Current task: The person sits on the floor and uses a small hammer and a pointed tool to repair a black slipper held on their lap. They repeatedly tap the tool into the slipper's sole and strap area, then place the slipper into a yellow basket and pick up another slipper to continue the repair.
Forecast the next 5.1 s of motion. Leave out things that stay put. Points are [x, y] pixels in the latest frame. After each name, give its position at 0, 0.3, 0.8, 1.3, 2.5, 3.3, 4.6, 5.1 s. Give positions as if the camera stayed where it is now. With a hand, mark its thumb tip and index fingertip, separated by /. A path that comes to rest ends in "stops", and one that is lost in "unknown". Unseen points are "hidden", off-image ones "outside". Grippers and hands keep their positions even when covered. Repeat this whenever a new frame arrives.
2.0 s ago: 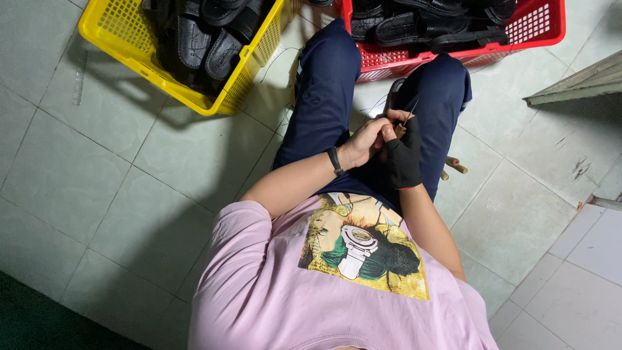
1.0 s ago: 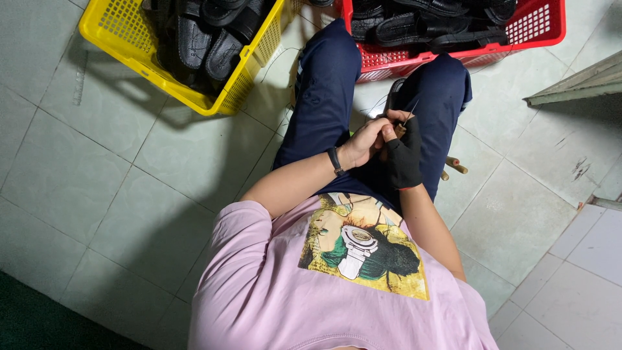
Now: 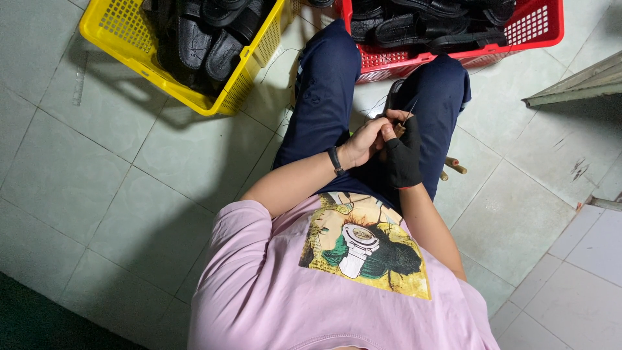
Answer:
wooden-handled stitching awl: [400, 127] [400, 127] [401, 127] [400, 127] [400, 127] [397, 128] [536, 18] hidden
left hand: [390, 124]/[390, 130] [390, 123]/[389, 130] [391, 124]/[389, 131] [391, 123]/[388, 130] [390, 123]/[389, 130] [389, 124]/[386, 131] [508, 83]/[484, 77] [488, 92]/[480, 91]
right hand: [389, 122]/[393, 112] [388, 123]/[392, 112] [389, 123]/[393, 112] [387, 124]/[391, 112] [385, 123]/[391, 112] [384, 123]/[388, 113] [519, 22]/[525, 15] unknown

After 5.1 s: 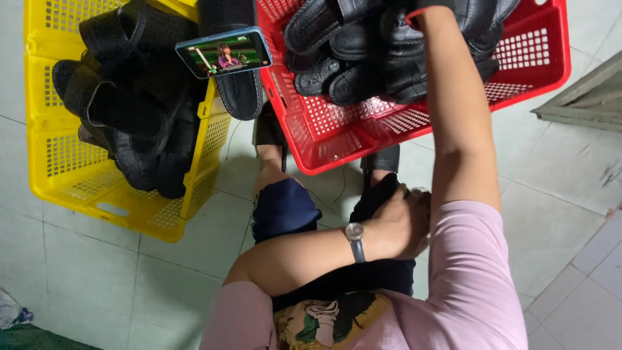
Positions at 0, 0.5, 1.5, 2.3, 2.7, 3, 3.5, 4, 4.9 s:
wooden-handled stitching awl: hidden hidden outside [407, 330] [413, 333] [412, 338] outside outside outside
black slipper: hidden [415, 11] [350, 314] [354, 295] [352, 290] [350, 298] [343, 334] [334, 336] [357, 326]
thin black thread: hidden hidden [299, 347] [322, 297] [325, 316] [328, 333] outside [251, 313] [364, 337]
left hand: [430, 235]/[425, 222] [434, 249]/[429, 232] [331, 335]/[335, 305] [343, 295]/[348, 286] [357, 290]/[353, 265] [313, 320]/[309, 321] outside [182, 315]/[180, 317] [347, 347]/outside

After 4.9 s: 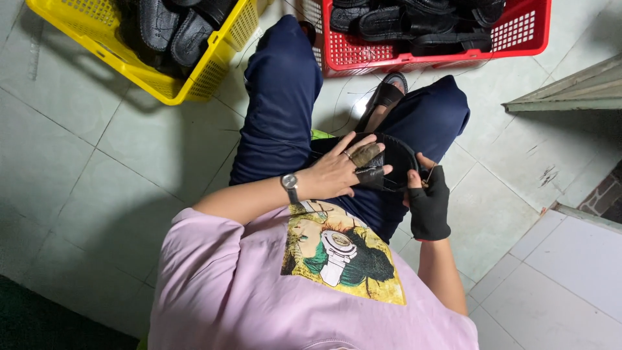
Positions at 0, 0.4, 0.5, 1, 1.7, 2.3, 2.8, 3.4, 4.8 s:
wooden-handled stitching awl: [426, 183] [429, 176] [431, 176] [424, 170] [428, 144] [426, 99] [422, 132] [424, 125] [400, 131]
black slipper: [374, 160] [374, 156] [375, 156] [368, 144] [387, 127] [390, 108] [392, 102] [389, 103] [373, 90]
thin black thread: [382, 163] [383, 148] [384, 148] [378, 134] [381, 141] [393, 96] hidden hidden [363, 77]
left hand: [355, 191]/[390, 165] [355, 176]/[388, 172] [358, 177]/[384, 176] [370, 172]/[374, 171] [382, 141]/[383, 136] [396, 142]/[403, 111] [396, 137]/[398, 105] [394, 133]/[399, 104] [386, 120]/[390, 111]
right hand: [412, 169]/[419, 155] [416, 162]/[420, 148] [418, 162]/[422, 149] [411, 155]/[415, 142] [430, 148]/[425, 138] [416, 110]/[414, 102] [428, 138]/[417, 119] [427, 130]/[414, 105] [401, 137]/[404, 118]

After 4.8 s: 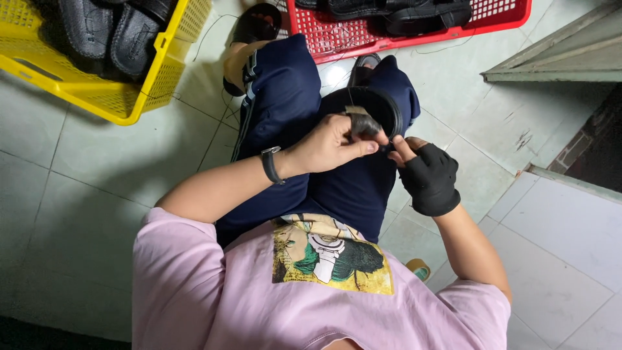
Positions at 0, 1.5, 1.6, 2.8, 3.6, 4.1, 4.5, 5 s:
wooden-handled stitching awl: [393, 147] [401, 144] [402, 144] [399, 145] [409, 156] [416, 162] [420, 158] [427, 154]
thin black thread: [351, 101] [359, 123] [356, 125] [356, 109] [357, 108] [395, 152] [383, 159] [379, 148]
left hand: [381, 149]/[384, 137] [325, 97]/[314, 104] [322, 101]/[316, 102] [379, 142]/[375, 137] [397, 151]/[390, 145] [399, 151]/[384, 146] [391, 161]/[378, 152] [361, 163]/[373, 122]
right hand: [394, 152]/[397, 134] [400, 150]/[408, 140] [401, 149]/[407, 142] [394, 148]/[402, 137] [434, 177]/[417, 144] [400, 161]/[401, 154] [392, 174]/[386, 168] [403, 156]/[398, 149]

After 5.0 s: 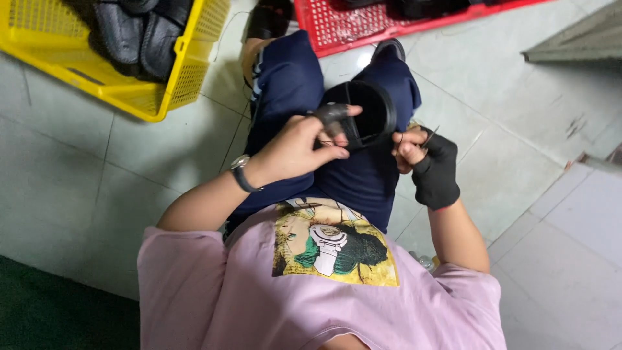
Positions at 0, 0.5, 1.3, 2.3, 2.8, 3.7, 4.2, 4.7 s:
wooden-handled stitching awl: [425, 145] [401, 165] hidden [404, 122] [392, 133] [394, 117] [396, 132] [392, 147]
black slipper: [358, 114] [358, 114] [358, 114] [357, 101] [351, 110] [361, 99] stops
thin black thread: [369, 138] [355, 151] [368, 131] [356, 128] [352, 127] [345, 106] [340, 91] [342, 95]
left hand: [346, 153]/[357, 112] [330, 175]/[347, 142] [207, 42]/[201, 2] [378, 138]/[365, 136] [262, 103]/[248, 81] [380, 129]/[391, 82] [376, 141]/[366, 131] [371, 151]/[376, 123]
right hand: [399, 146]/[395, 139] [378, 155]/[377, 144] outside [394, 133]/[392, 107] [411, 150]/[393, 126] [400, 131]/[382, 105] [393, 141]/[397, 120] [395, 139]/[387, 123]

